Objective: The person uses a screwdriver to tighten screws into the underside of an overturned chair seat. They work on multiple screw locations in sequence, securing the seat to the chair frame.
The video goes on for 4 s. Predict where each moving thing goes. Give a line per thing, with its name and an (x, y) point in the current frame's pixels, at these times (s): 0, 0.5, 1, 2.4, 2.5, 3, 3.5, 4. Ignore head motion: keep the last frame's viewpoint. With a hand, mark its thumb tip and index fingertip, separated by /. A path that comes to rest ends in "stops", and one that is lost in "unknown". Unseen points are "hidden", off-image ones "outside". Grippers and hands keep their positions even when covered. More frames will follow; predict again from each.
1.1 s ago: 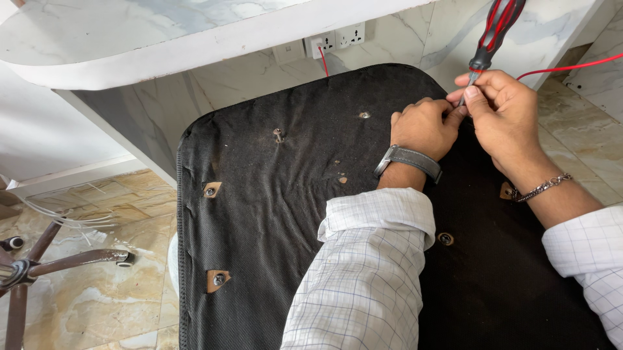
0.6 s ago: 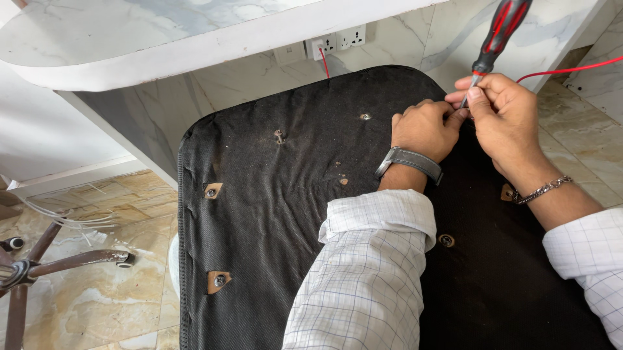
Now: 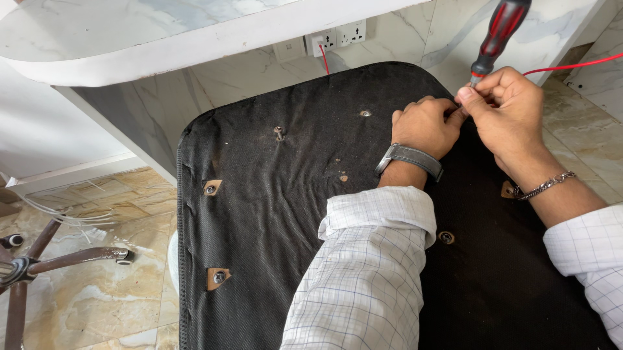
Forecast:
red and black screwdriver: (485, 60) (486, 61) (483, 59) (481, 58) (484, 59) (491, 60) (478, 51) (472, 60)
right hand: (463, 87)/(469, 88) (466, 87)/(470, 89) (468, 86)/(466, 88) (467, 90)/(461, 87) (464, 89)/(466, 88) (468, 87)/(456, 79) (461, 91)/(455, 87) (462, 91)/(455, 91)

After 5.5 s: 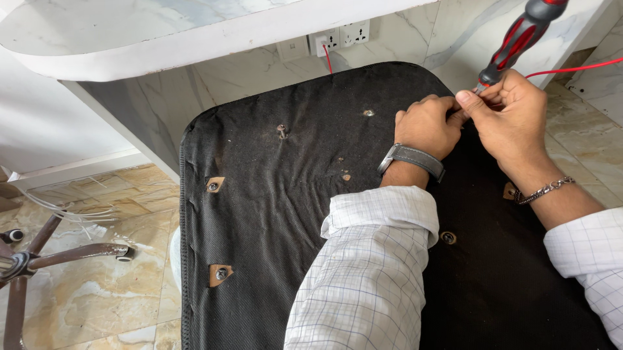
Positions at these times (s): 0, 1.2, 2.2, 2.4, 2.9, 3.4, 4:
red and black screwdriver: (494, 69) (476, 102) (360, 196) stops
left hand: (470, 112)/(458, 113) (403, 138)/(401, 148) (329, 207)/(320, 188) (328, 208)/(320, 189) (324, 204)/(315, 185) (283, 172)/(272, 151) (267, 156)/(261, 211)
right hand: (464, 91)/(473, 93) (462, 102)/(493, 64) (394, 173)/(396, 171) (393, 173)/(394, 174) (404, 159)/(397, 163) (422, 144)/(413, 152) (460, 78)/(479, 148)

